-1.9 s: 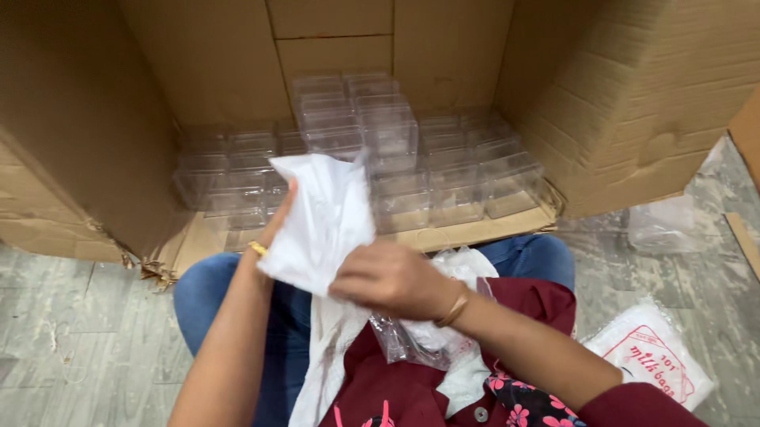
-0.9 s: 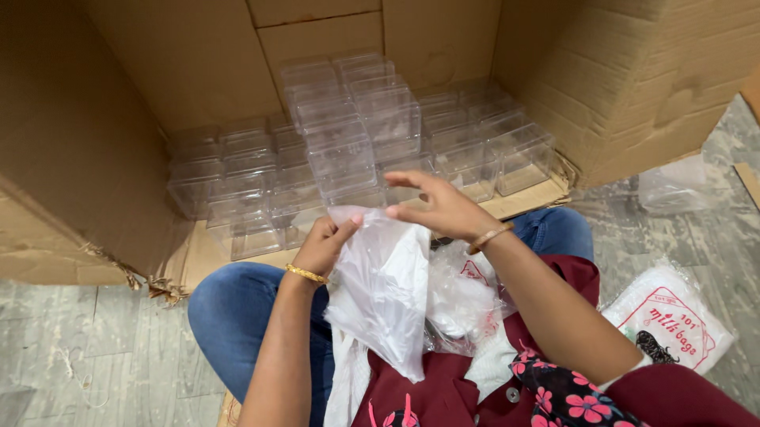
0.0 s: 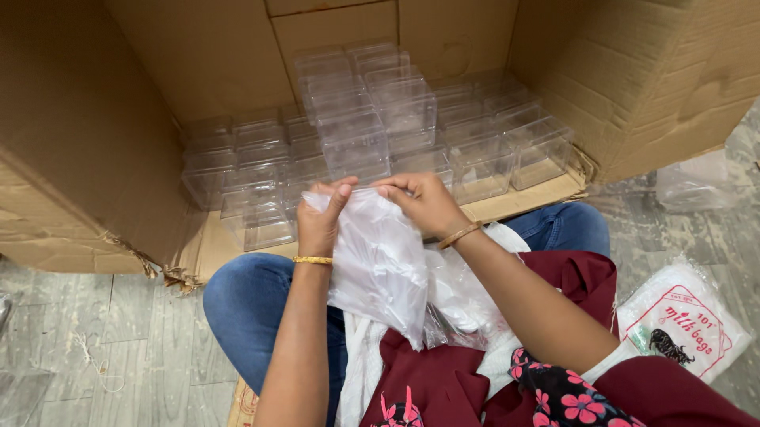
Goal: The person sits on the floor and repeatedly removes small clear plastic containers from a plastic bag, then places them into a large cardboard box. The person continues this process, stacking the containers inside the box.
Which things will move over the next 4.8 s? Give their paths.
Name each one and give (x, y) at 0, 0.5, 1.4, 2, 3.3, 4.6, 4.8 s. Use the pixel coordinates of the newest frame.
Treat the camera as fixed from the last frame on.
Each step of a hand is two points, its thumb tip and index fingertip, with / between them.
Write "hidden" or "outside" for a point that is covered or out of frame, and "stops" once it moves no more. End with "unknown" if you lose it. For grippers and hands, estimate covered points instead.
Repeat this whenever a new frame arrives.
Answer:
bunch of thin white plastic bags: (374, 261) (368, 270) (355, 279) (358, 255) (385, 253) (391, 261) (373, 243)
thin translucent plastic bag: hidden hidden (384, 225) (382, 189) (686, 188) (674, 219) (674, 219)
thin translucent plastic bag: hidden hidden hidden hidden hidden (435, 230) (437, 172)
clear plastic container: hidden hidden hidden (381, 177) (686, 191) (673, 224) (673, 224)
left hand: (346, 188)/(341, 196) (337, 193)/(338, 195) (325, 194)/(329, 206) (334, 168)/(339, 165) (374, 168)/(398, 167) (383, 181)/(402, 189) (371, 148)/(369, 156)
right hand: (381, 192)/(375, 190) (398, 184)/(402, 196) (428, 155)/(425, 178) (410, 139)/(405, 139) (727, 178)/(718, 174) (462, 164)/(462, 183) (483, 119)/(479, 131)

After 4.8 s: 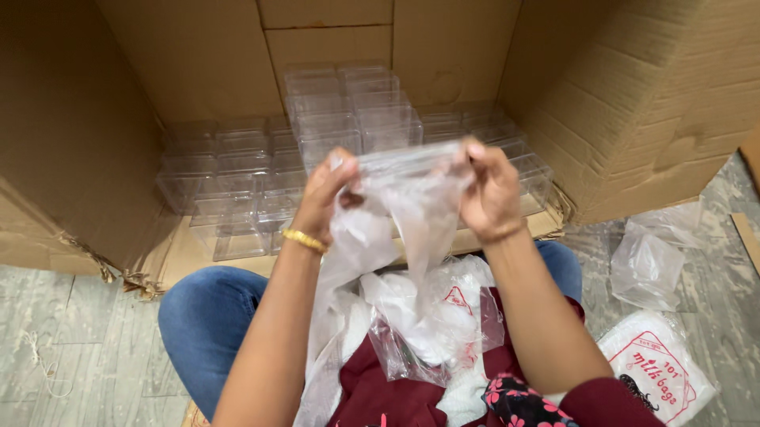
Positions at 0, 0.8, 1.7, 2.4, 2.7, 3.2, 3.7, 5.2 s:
bunch of thin white plastic bags: (350, 261) (362, 254) (377, 258) (378, 250) (387, 259) (373, 287) (370, 262) (397, 241)
thin translucent plastic bag: (413, 202) (451, 218) (654, 220) (710, 252) (710, 252) (710, 252) (710, 252) hidden
thin translucent plastic bag: hidden hidden hidden hidden hidden (440, 248) (463, 246) (725, 208)
clear plastic container: hidden (408, 187) (653, 225) (725, 265) (725, 265) (725, 265) (725, 265) hidden
clear plastic container: hidden hidden hidden (458, 191) (458, 191) (458, 191) (465, 223) (719, 212)
left hand: (357, 166)/(354, 174) (369, 169)/(377, 169) (369, 182)/(383, 178) (378, 192)/(390, 190) (393, 203)/(389, 205) (409, 218)/(403, 217) (434, 213)/(433, 190) (389, 177)/(412, 179)
right hand: (468, 149)/(464, 161) (443, 163)/(438, 159) (703, 256)/(686, 230) (410, 225)/(411, 216) (427, 217)/(415, 208) (514, 212)/(506, 217) (512, 228)/(507, 211) (681, 221)/(694, 213)

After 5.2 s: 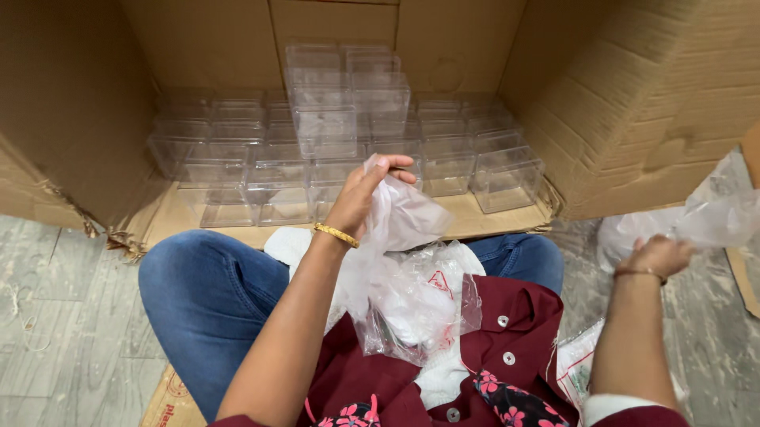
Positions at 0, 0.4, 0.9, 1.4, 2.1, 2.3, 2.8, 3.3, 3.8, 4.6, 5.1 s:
bunch of thin white plastic bags: (386, 225) (387, 222) (390, 226) (378, 244) (375, 273) (353, 281) (353, 264) (333, 257) (331, 245) (333, 273) (368, 232)
thin translucent plastic bag: hidden hidden hidden (412, 215) (418, 228) (411, 254) (403, 229) (378, 207) (368, 207) (387, 198) (476, 239)
clear plastic container: hidden hidden hidden (338, 189) (338, 189) (338, 189) (338, 189) (373, 176) (362, 191) (383, 192) (503, 219)
left hand: (384, 161)/(407, 165) (391, 171)/(402, 154) (394, 174)/(385, 165) (388, 174)/(395, 163) (384, 185)/(400, 199) (373, 202)/(376, 212) (370, 197)/(372, 177) (340, 172)/(338, 160) (323, 168)/(324, 170) (321, 162)/(318, 158) (380, 164)/(384, 160)
right hand: (669, 230)/(683, 223) (420, 204)/(426, 192) (442, 190)/(433, 180) (450, 185)/(444, 175) (464, 182)/(454, 193) (483, 202)/(473, 227) (437, 205)/(423, 175) (420, 174)/(413, 142) (399, 172)/(390, 167) (407, 158)/(395, 157) (518, 220)/(492, 220)

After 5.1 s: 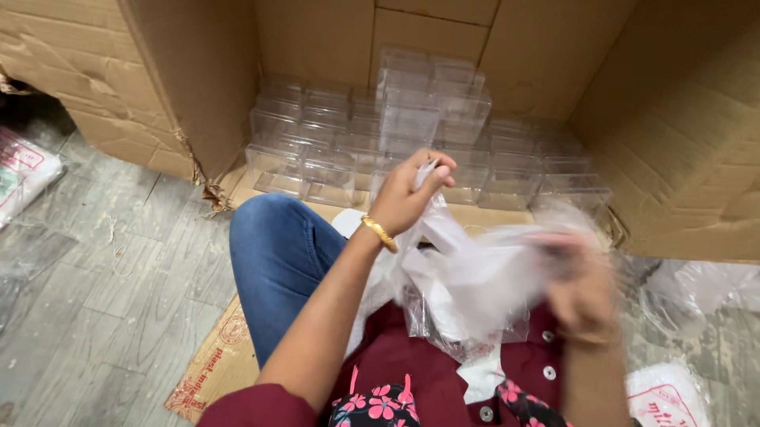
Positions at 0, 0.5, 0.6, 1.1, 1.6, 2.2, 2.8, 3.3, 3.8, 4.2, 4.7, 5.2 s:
bunch of thin white plastic bags: (422, 231) (427, 249) (424, 245) (419, 260) (411, 269) (385, 261) (372, 284) (416, 274) (426, 278) (429, 278) (429, 291) (441, 296)
thin translucent plastic bag: (522, 261) (746, 289) (735, 285) hidden hidden hidden hidden hidden hidden hidden hidden hidden
thin translucent plastic bag: hidden hidden hidden hidden (441, 246) (405, 214) (448, 232) (456, 236) (700, 303) (697, 280) (731, 286) (731, 286)
clear plastic container: (558, 243) (749, 292) (740, 285) hidden hidden hidden hidden hidden hidden hidden hidden hidden
clear plastic container: hidden hidden hidden hidden (401, 188) (402, 189) (429, 223) (456, 231) (690, 309) (688, 284) (722, 286) hidden
left hand: (447, 169)/(449, 167) (418, 165)/(442, 183) (413, 165)/(436, 182) (431, 201)/(429, 195) (408, 197)/(417, 211) (370, 191)/(369, 179) (386, 201)/(389, 204) (416, 182)/(414, 182) (440, 192)/(450, 190) (452, 199)/(465, 194) (468, 215)/(464, 219) (504, 210)/(493, 220)
right hand: (571, 248)/(542, 246) outside outside (454, 213)/(449, 207) (481, 211)/(466, 226) (436, 186)/(421, 165) (448, 214)/(446, 212) (475, 212)/(452, 210) (721, 330)/(710, 321) (722, 265)/(719, 258) (492, 236)/(487, 233) (628, 245)/(616, 245)

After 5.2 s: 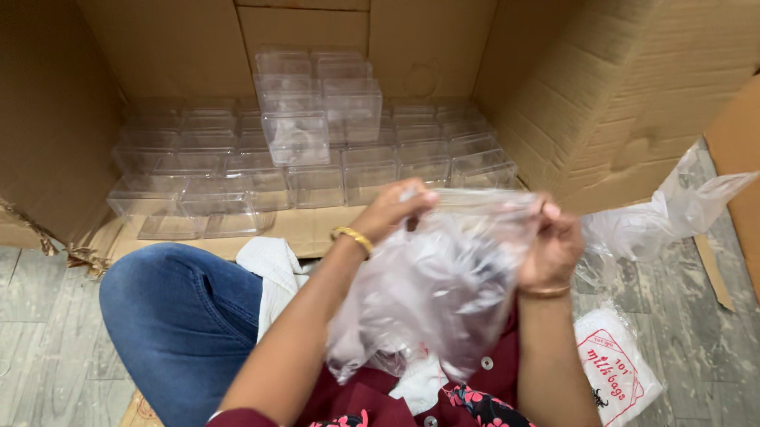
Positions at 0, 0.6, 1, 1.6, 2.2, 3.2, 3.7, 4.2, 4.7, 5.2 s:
bunch of thin white plastic bags: (386, 297) (418, 287) (414, 303) (409, 317) (353, 291) (281, 286) (293, 277) (286, 276) (293, 276) (276, 312)
thin translucent plastic bag: (469, 249) (490, 251) (499, 253) (458, 280) (609, 263) hidden hidden hidden hidden hidden
clear plastic container: (483, 176) (481, 191) (483, 226) (465, 278) (609, 265) hidden hidden hidden hidden hidden
left hand: (429, 196)/(421, 207) (447, 187)/(451, 179) (440, 202)/(437, 210) (474, 191)/(468, 192) (352, 204)/(359, 203) (254, 166)/(280, 166) (249, 162)/(278, 162) (235, 167)/(273, 161) (271, 187)/(270, 184) (252, 197)/(253, 209)
right hand: (544, 208)/(534, 210) (522, 198)/(519, 181) (510, 219)/(500, 216) (500, 235)/(467, 225) (634, 276)/(626, 268) unknown

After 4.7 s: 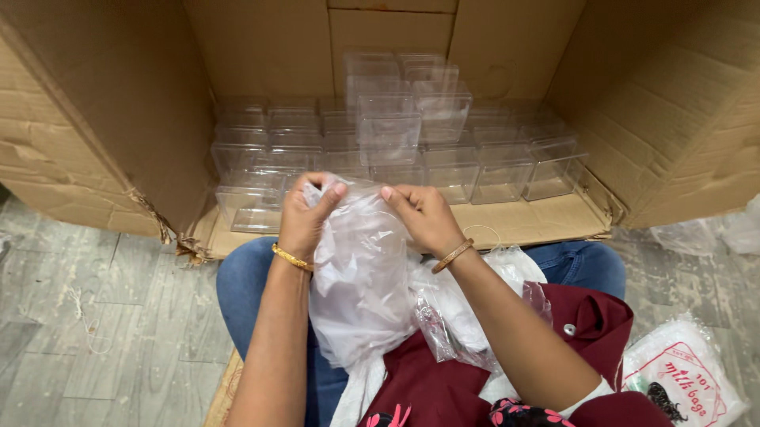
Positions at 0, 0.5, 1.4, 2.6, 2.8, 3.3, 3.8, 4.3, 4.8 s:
bunch of thin white plastic bags: (359, 273) (342, 306) (386, 309) (254, 229) (262, 243) (299, 255) (293, 298) (359, 312) (325, 291)
thin translucent plastic bag: hidden (371, 235) (430, 179) (670, 276) (672, 239) (685, 242) stops
clear plastic container: hidden hidden (420, 214) (668, 282) (670, 240) hidden hidden hidden hidden
stack of clear plastic containers: (253, 204) (253, 204) (253, 204) (257, 183) (278, 188) (292, 186) (301, 192) (405, 214) (407, 216)
stack of clear plastic containers: (553, 168) (553, 168) (553, 168) (553, 168) (553, 168) (553, 168) (554, 164) (561, 164) (474, 209)
left hand: (342, 185)/(338, 182) (323, 194)/(321, 205) (378, 208)/(378, 198) (249, 210)/(218, 144) (268, 213)/(237, 154) (290, 221)/(271, 159) (304, 225)/(271, 149) (400, 245)/(385, 182) (358, 212)/(349, 163)
right hand: (386, 193)/(385, 203) (424, 177)/(424, 195) (460, 201)/(457, 197) (715, 294)/(706, 298) (697, 221)/(686, 218) (622, 161)/(616, 132) (559, 197)/(536, 131) (583, 197)/(569, 106) (493, 204)/(471, 150)

